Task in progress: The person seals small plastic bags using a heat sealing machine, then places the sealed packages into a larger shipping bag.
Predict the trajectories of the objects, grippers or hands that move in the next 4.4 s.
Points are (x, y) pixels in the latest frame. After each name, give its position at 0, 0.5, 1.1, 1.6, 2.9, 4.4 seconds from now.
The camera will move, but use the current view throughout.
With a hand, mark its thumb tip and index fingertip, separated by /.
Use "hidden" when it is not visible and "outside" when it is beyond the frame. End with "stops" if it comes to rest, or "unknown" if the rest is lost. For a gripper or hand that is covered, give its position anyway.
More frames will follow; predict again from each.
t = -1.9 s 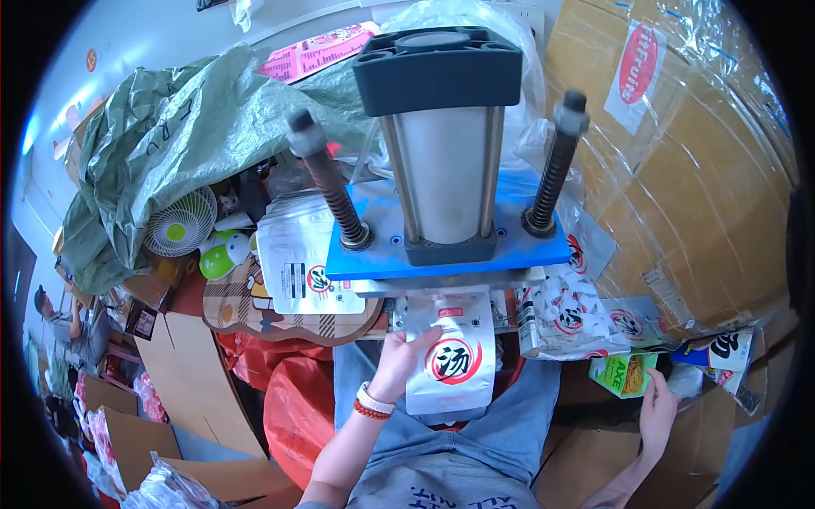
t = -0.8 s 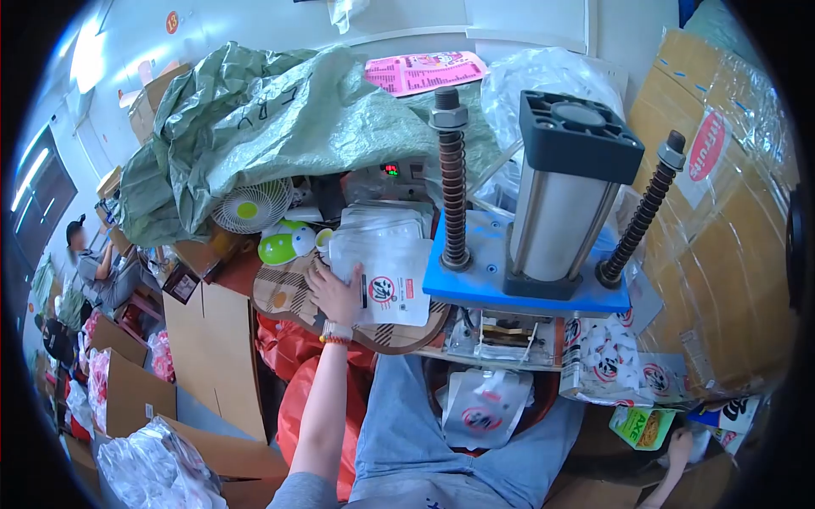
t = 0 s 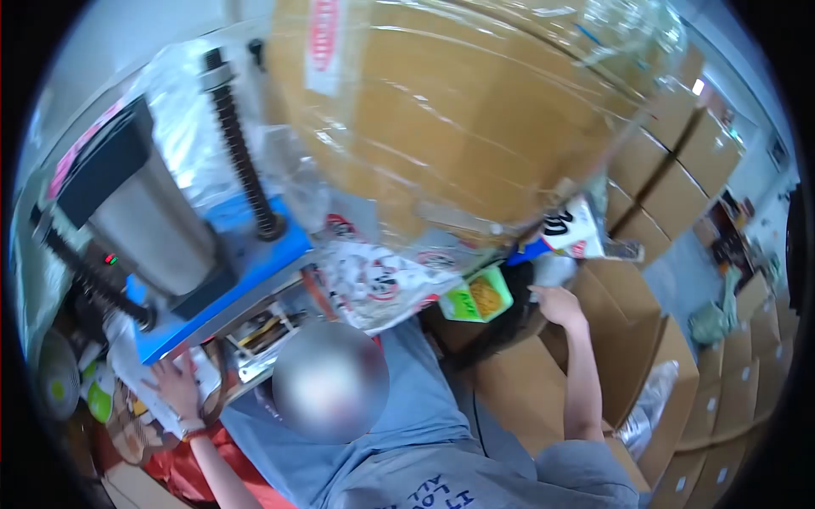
white printed pouch: (163, 378) (166, 384) (224, 415) (306, 394) (265, 379) hidden
white printed pouch: hidden hidden (148, 367) (148, 367) (294, 425) hidden
white printed pouch: hidden hidden hidden hidden (139, 368) (277, 401)
white plastic spout: hidden hidden (359, 372) (287, 363) (244, 344) hidden
left hand: (186, 355)/(160, 352) (231, 407)/(204, 379) (239, 438)/(235, 417) (297, 397)/(303, 399) (310, 441)/(305, 430) (305, 410)/(309, 406)
right hand: (541, 298)/(532, 287) (425, 304)/(415, 280) (345, 389)/(342, 359) (325, 391)/(311, 335) (321, 440)/(293, 405) (310, 403)/(300, 344)

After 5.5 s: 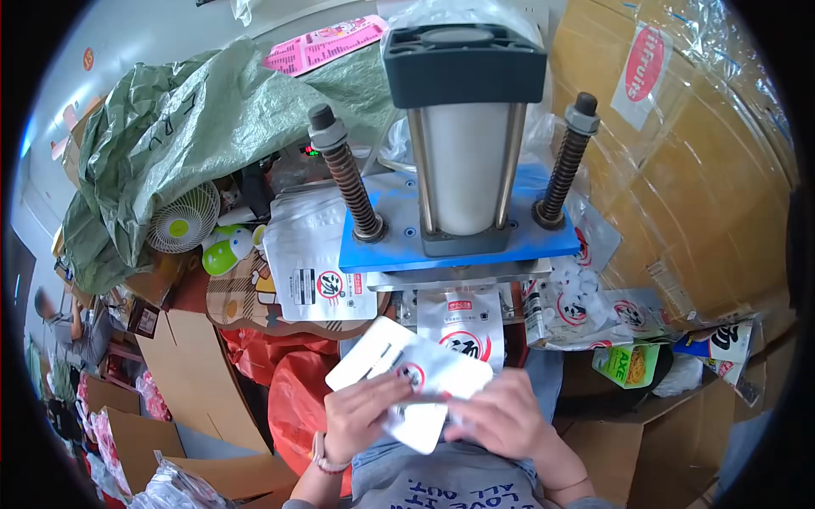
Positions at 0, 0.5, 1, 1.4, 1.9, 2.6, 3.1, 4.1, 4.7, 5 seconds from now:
white printed pouch: (407, 379) (463, 349) (464, 345) (464, 345) hidden hidden hidden hidden hidden hidden
white printed pouch: (323, 274) (323, 274) (326, 284) (385, 368) (469, 379) (460, 349) (460, 349) (460, 349) hidden hidden
white printed pouch: hidden hidden hidden (324, 279) (324, 279) (342, 324) (436, 442) (454, 364) (454, 364) hidden
white printed pouch: hidden hidden hidden hidden hidden (317, 274) (317, 274) (343, 325) (439, 418) (455, 345)
white plastic spout: (456, 417) (458, 290) hidden hidden hidden hidden hidden hidden hidden hidden
white plastic spout: hidden hidden hidden (462, 387) (472, 320) hidden hidden hidden hidden hidden
white plastic spout: hidden hidden hidden hidden hidden (563, 356) (465, 461) hidden hidden hidden
white plastic spout: hidden hidden hidden hidden hidden hidden hidden (567, 339) (490, 413) (455, 291)
left hand: (390, 402)/(407, 386) (450, 340)/(457, 340) (365, 339)/(342, 293) (371, 387)/(392, 371) (458, 368)/(462, 372) (343, 345)/(347, 331) (415, 441)/(430, 430) (341, 343)/(340, 334) (435, 423)/(446, 408) (449, 334)/(454, 334)
right hand: (447, 436)/(452, 409) (563, 347)/(589, 310) (538, 351)/(555, 330) (476, 399)/(469, 386) (523, 387)/(552, 334) (551, 369)/(566, 347) (463, 477)/(460, 456) (553, 348)/(564, 327) (474, 436)/(477, 401) (591, 328)/(597, 299)

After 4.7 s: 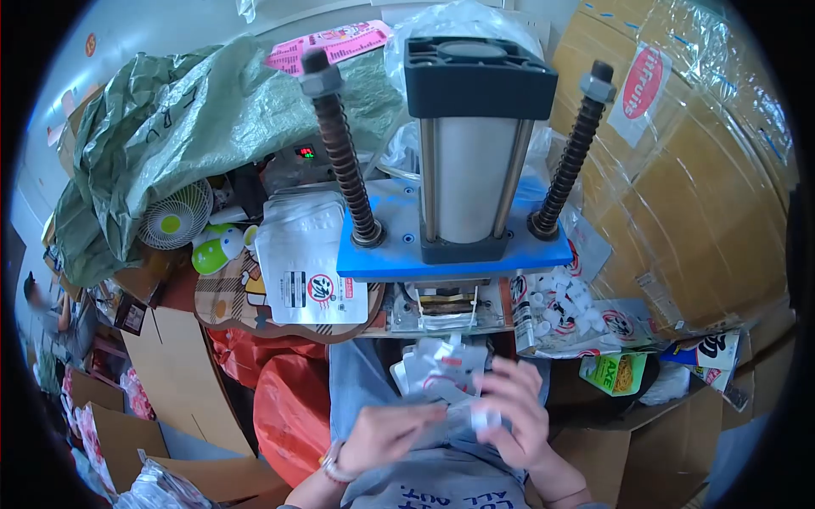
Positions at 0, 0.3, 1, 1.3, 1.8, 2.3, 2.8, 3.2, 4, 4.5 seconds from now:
white printed pouch: (439, 420) (451, 350) (450, 344) (450, 344) hidden hidden hidden hidden hidden hidden
white printed pouch: (315, 277) (315, 277) (334, 336) (406, 390) (456, 395) (452, 340) (451, 339) (451, 339) hidden hidden
white printed pouch: hidden hidden (315, 277) (315, 277) (315, 277) (315, 277) (339, 324) (420, 409) (449, 350) (449, 350)
white printed pouch: hidden hidden hidden hidden hidden hidden (324, 263) (324, 263) (309, 262) (363, 353)
white plastic spout: (484, 417) (448, 298) hidden hidden hidden hidden hidden hidden hidden hidden
white plastic spout: hidden hidden (566, 325) (445, 422) (479, 441) hidden hidden hidden hidden hidden
white plastic spout: hidden hidden hidden hidden hidden hidden (559, 335) (456, 447) hidden hidden
left hand: (427, 428)/(439, 413) (441, 340)/(446, 340) (341, 358)/(342, 343) (393, 413)/(408, 399) (424, 422)/(447, 412) (442, 332)/(445, 324) (339, 347)/(343, 333) (399, 431)/(419, 412) (369, 320)/(324, 273) (351, 380)/(363, 362)
right hand: (469, 440)/(471, 405) (582, 335)/(588, 308) (556, 330)/(569, 321) (469, 436)/(452, 430) (487, 457)/(476, 456) (535, 309)/(538, 296) (548, 346)/(560, 336) (475, 458)/(460, 449) (545, 325)/(548, 320) (514, 390)/(517, 368)

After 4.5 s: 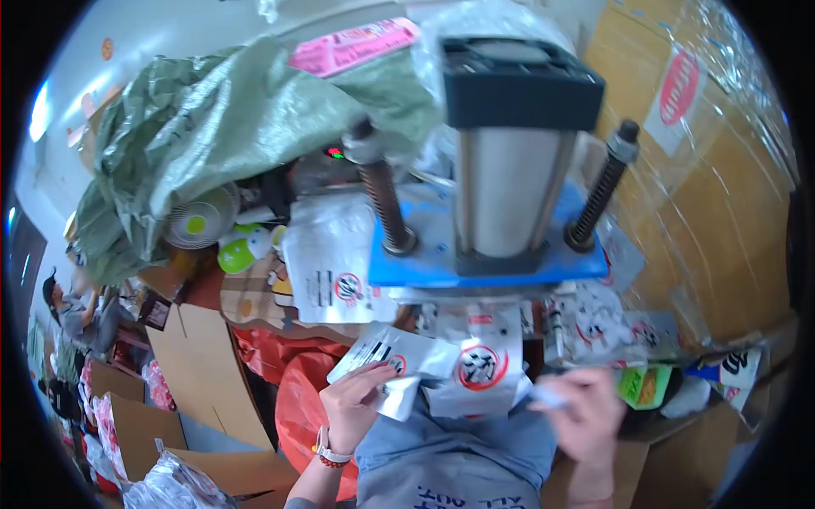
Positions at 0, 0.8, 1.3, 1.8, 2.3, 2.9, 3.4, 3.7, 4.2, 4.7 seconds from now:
white printed pouch: (391, 365) (476, 357) (468, 374) (468, 374) hidden hidden hidden hidden hidden hidden
white printed pouch: (340, 276) (340, 276) (344, 338) (462, 426) (478, 360) (486, 362) hidden hidden hidden hidden
white printed pouch: hidden hidden (341, 273) (341, 273) (341, 273) (384, 359) (456, 395) (426, 373) (429, 401) (467, 413)
white plastic spout: hidden hidden hidden hidden hidden (568, 418) (527, 460) (532, 436) (537, 403) (494, 410)
left hand: (377, 387)/(390, 370) (473, 344)/(476, 339) (357, 358)/(361, 344) (451, 431)/(459, 415) (461, 343)/(461, 338) (371, 390)/(385, 375) (400, 409)/(412, 399) (396, 392)/(399, 394) (414, 406)/(420, 398) (437, 415)/(455, 403)
right hand: (541, 405)/(546, 385) (575, 355)/(580, 344) (584, 371)/(602, 352) (485, 440)/(499, 411) (564, 359)/(570, 347) (548, 426)/(569, 408) (526, 465)/(539, 446) (475, 367)/(464, 347) (522, 413)/(532, 398) (494, 424)/(501, 409)

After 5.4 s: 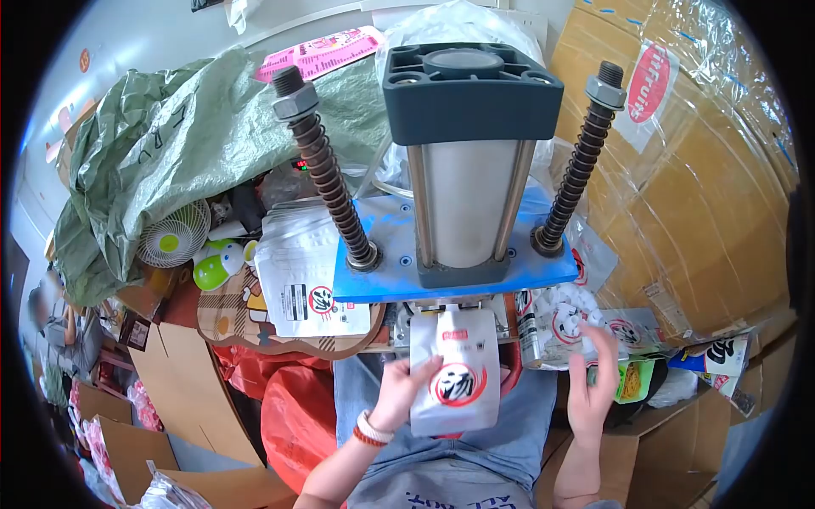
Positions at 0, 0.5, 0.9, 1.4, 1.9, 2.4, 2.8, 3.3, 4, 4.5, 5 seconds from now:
white printed pouch: (313, 289) (317, 302) (380, 389) (455, 387) (455, 367) (455, 367) hidden hidden hidden hidden hidden
white printed pouch: hidden hidden (312, 287) (312, 287) (312, 287) (345, 372) (398, 393) (448, 365) (446, 370) hidden hidden
white printed pouch: hidden hidden hidden hidden hidden (312, 287) (312, 287) (312, 287) (348, 350) (456, 388) (450, 366)
white plastic spout: hidden hidden (465, 406) (457, 326) hidden hidden hidden hidden hidden hidden hidden
white plastic spout: hidden hidden hidden hidden hidden (558, 387) (499, 350) (443, 311) hidden hidden hidden
white plastic spout: hidden hidden hidden hidden hidden hidden hidden hidden (572, 413) (468, 367) hidden
left hand: (438, 358)/(444, 366) (350, 356)/(332, 320) (367, 415)/(383, 403) (445, 382)/(448, 383) (372, 328)/(337, 296) (342, 404)/(347, 385) (391, 425)/(403, 417) (435, 344)/(442, 349) (338, 380)/(341, 371) (439, 409)/(440, 405) (379, 320)/(357, 300)
right hand: (568, 356)/(584, 329) (551, 371)/(555, 350) (473, 423)/(474, 407) (533, 402)/(566, 352) (548, 349)/(551, 339) (550, 392)/(553, 373) (454, 445)/(446, 421) (557, 340)/(567, 312) (557, 435)/(567, 400) (470, 416)/(491, 369) (562, 364)/(559, 352)

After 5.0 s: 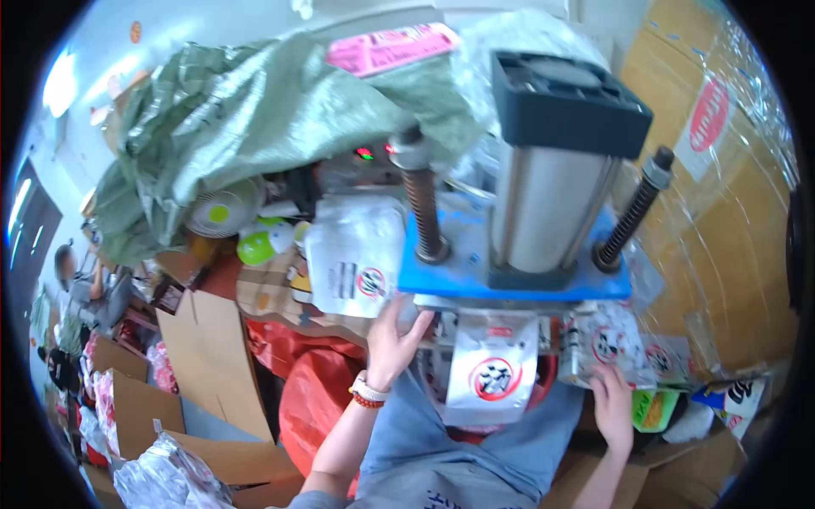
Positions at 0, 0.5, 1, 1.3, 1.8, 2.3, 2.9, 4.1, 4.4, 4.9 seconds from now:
white printed pouch: (357, 270) (409, 368) (471, 411) (496, 409) (497, 371) (497, 371) hidden hidden hidden hidden
white printed pouch: hidden (366, 271) (366, 271) (366, 271) (366, 271) (415, 357) (494, 369) (511, 372) (517, 373) hidden
white printed pouch: hidden hidden hidden hidden hidden (365, 268) (365, 268) (464, 396) (491, 406) (493, 371)
white plastic spout: hidden (537, 424) (518, 432) (515, 368) hidden hidden hidden hidden hidden hidden
white plastic spout: hidden hidden hidden hidden hidden (559, 397) (494, 316) hidden hidden hidden
white plastic spout: hidden hidden hidden hidden hidden hidden hidden (531, 436) (528, 405) hidden
left hand: (429, 315)/(409, 293) (404, 391)/(409, 383) (457, 424)/(471, 410) (483, 401)/(483, 403) (449, 326)/(434, 306) (392, 380)/(411, 365) (485, 357)/(490, 357) (448, 419)/(462, 403) (479, 417)/(486, 407) (483, 351)/(483, 349)
right hand: (597, 382)/(596, 370) (525, 437)/(540, 425) (510, 454)/(520, 440) (516, 401)/(540, 358) (586, 351)/(585, 336) (547, 411)/(554, 401) (616, 370)/(635, 343) (509, 455)/(532, 443) (512, 426)/(530, 396) (587, 350)/(588, 333)

